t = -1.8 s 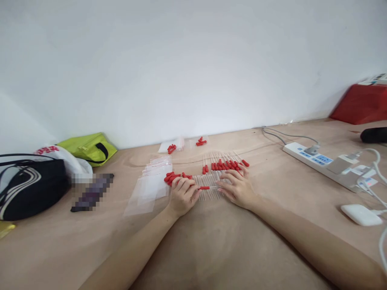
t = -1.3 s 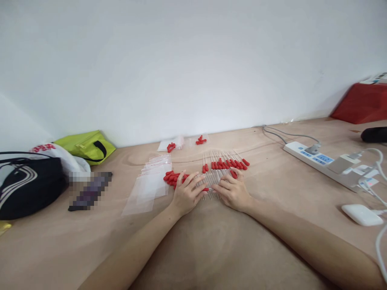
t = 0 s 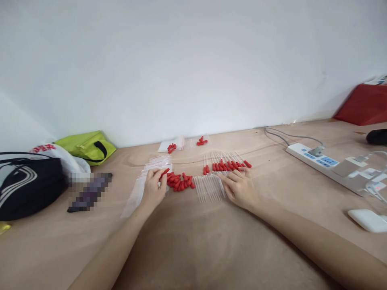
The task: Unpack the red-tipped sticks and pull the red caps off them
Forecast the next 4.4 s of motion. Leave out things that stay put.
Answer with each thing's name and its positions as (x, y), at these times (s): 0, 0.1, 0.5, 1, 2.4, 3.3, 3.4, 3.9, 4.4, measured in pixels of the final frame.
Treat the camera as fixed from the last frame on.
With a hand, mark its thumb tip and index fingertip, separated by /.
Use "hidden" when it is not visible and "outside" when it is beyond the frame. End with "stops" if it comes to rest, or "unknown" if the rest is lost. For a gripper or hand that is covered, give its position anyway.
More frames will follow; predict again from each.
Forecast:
red rubber cap: (165, 172) (169, 169) (175, 168) hidden hidden hidden hidden hidden hidden
red rubber cap: (204, 171) (204, 171) (204, 171) (204, 171) (206, 190) (193, 194) (188, 182) (179, 172) (176, 170)
clear glass tube: (204, 161) (204, 161) (204, 161) (204, 162) (213, 190) (217, 185) (219, 181) (216, 183) (214, 188)
left hand: (166, 175)/(169, 170) (168, 171)/(170, 166) (179, 169)/(177, 170) (205, 169)/(200, 173) (208, 192)/(209, 185) (192, 194)/(195, 191) (184, 187)/(189, 180) (182, 173)/(181, 171) (183, 168)/(179, 174)
right hand: (224, 182)/(218, 178) (223, 180)/(217, 177) (218, 183)/(217, 181) (214, 186)/(219, 181) (217, 189)/(214, 188) (224, 186)/(221, 185) (223, 182)/(219, 179) (216, 181)/(214, 181) (208, 191)/(214, 186)

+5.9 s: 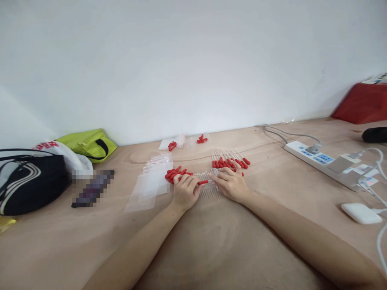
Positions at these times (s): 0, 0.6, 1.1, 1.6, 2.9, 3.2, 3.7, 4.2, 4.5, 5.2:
red rubber cap: (203, 183) (205, 190) (176, 164) (174, 169) (181, 155) (181, 155) (181, 155) (181, 155) (181, 155) (186, 155)
clear glass tube: (212, 180) (213, 190) (216, 177) (210, 180) hidden hidden hidden hidden hidden hidden
red rubber cap: (213, 164) (213, 164) (213, 164) (213, 164) hidden (196, 170) (200, 185) (202, 193) (195, 192) (181, 154)
clear glass tube: (212, 155) (212, 155) (212, 155) (212, 155) hidden (209, 165) (209, 184) (209, 192) (214, 188) (213, 179)
left hand: (203, 183)/(201, 182) (204, 188)/(204, 190) (176, 168)/(179, 163) (179, 169)/(175, 169) unknown
right hand: (213, 182)/(210, 179) (218, 189)/(215, 189) (217, 176)/(212, 172) (211, 182)/(210, 181) (232, 164)/(232, 166) (227, 168)/(226, 162) (211, 186)/(208, 182) (213, 191)/(213, 191) (218, 187)/(216, 187) (213, 181)/(211, 180)

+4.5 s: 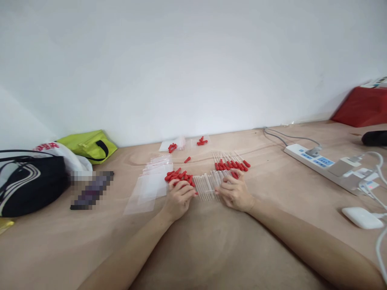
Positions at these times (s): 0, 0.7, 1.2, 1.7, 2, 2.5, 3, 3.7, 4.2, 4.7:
red rubber cap: (195, 195) (182, 156) (184, 164) (181, 161) (181, 159) (182, 159) (182, 167) hidden hidden hidden
clear glass tube: (214, 191) (214, 181) (212, 184) hidden hidden hidden hidden hidden hidden hidden
red rubber cap: hidden hidden hidden hidden hidden (229, 161) (229, 164) (212, 193) (211, 195) (212, 196)
clear glass tube: hidden hidden hidden hidden hidden hidden (222, 158) (205, 193) (204, 195) (204, 197)
left hand: (194, 192)/(196, 194) (186, 158)/(185, 158) (188, 170)/(188, 167) (187, 164)/(186, 167) (184, 160)/(182, 162) (183, 164)/(184, 162) (180, 167)/(184, 170) (202, 194)/(204, 190) (203, 193)/(204, 195) (204, 195)/(204, 197)
right hand: (218, 190)/(217, 190) (213, 183)/(211, 182) (209, 187)/(212, 184) (224, 164)/(225, 166) (220, 159)/(225, 163) (226, 159)/(228, 163) (227, 165)/(230, 168) (215, 193)/(212, 191) (216, 194)/(213, 195) (217, 197)/(216, 199)

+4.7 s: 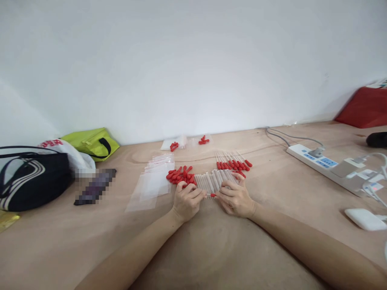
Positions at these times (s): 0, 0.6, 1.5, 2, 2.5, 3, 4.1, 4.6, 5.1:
red rubber cap: (213, 195) (232, 168) (250, 169) (250, 171) hidden hidden hidden hidden hidden
clear glass tube: (205, 195) (195, 181) (199, 186) hidden hidden hidden hidden hidden hidden
red rubber cap: hidden hidden hidden hidden (245, 165) (241, 158) (214, 191) (240, 165) (245, 168)
clear glass tube: hidden hidden hidden hidden (240, 157) (235, 151) (207, 191) (195, 180) (202, 180)
left hand: (205, 193)/(205, 195) (192, 189)/(198, 178) (214, 201)/(211, 185) (210, 199)/(213, 184) (207, 197)/(211, 184) (190, 182)/(191, 169) (205, 190)/(207, 192) (189, 184)/(197, 174) (202, 182)/(208, 179)
right hand: (218, 195)/(217, 198) (235, 172)/(231, 169) (248, 170)/(250, 171) (246, 171)/(247, 174) (241, 164)/(242, 164) (243, 162)/(242, 163) (218, 191)/(217, 191) (243, 169)/(239, 164) (243, 171)/(244, 171)

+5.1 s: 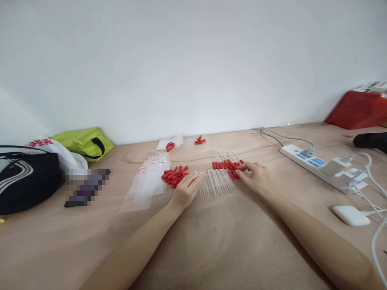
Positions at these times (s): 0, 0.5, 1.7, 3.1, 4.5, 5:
red rubber cap: hidden hidden (230, 163) (211, 193) (240, 169) hidden
clear glass tube: hidden hidden (221, 160) (204, 192) (197, 184) hidden
left hand: (197, 182)/(203, 179) (209, 197)/(207, 186) (196, 185)/(196, 171) (202, 191)/(205, 194) (205, 189)/(206, 184) (200, 189)/(202, 183)
right hand: (238, 171)/(239, 171) (238, 170)/(238, 172) (227, 165)/(225, 165) (216, 193)/(213, 194) (236, 171)/(238, 171) (245, 161)/(247, 163)

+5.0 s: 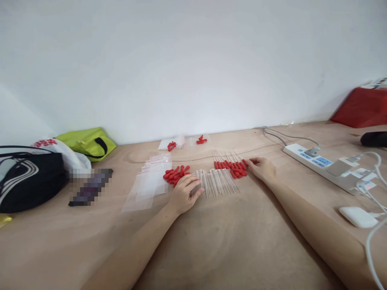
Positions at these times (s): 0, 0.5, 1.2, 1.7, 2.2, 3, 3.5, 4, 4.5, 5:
red rubber cap: (244, 163) (243, 154) (211, 186) (209, 188) (224, 171) (236, 172) (239, 170) hidden hidden hidden
clear glass tube: (238, 155) (236, 152) (202, 187) (201, 189) (193, 180) (195, 182) (195, 185) hidden hidden hidden
red-capped glass dropper: hidden hidden hidden hidden hidden hidden hidden (241, 163) (243, 163) (213, 175)
left hand: (201, 189)/(203, 183) (198, 187)/(199, 176) (203, 187)/(205, 185) (200, 188)/(203, 189) (189, 183)/(192, 180) (194, 182)/(198, 182) (201, 187)/(200, 182) (204, 197)/(202, 181) (201, 190)/(199, 180) (198, 184)/(200, 173)
right hand: (247, 161)/(249, 163) (244, 158)/(244, 160) (212, 186)/(209, 183) (217, 188)/(211, 188) (228, 176)/(224, 173) (234, 174)/(233, 172) (238, 167)/(238, 168) (245, 162)/(247, 164) (243, 162)/(244, 168) (219, 176)/(221, 177)

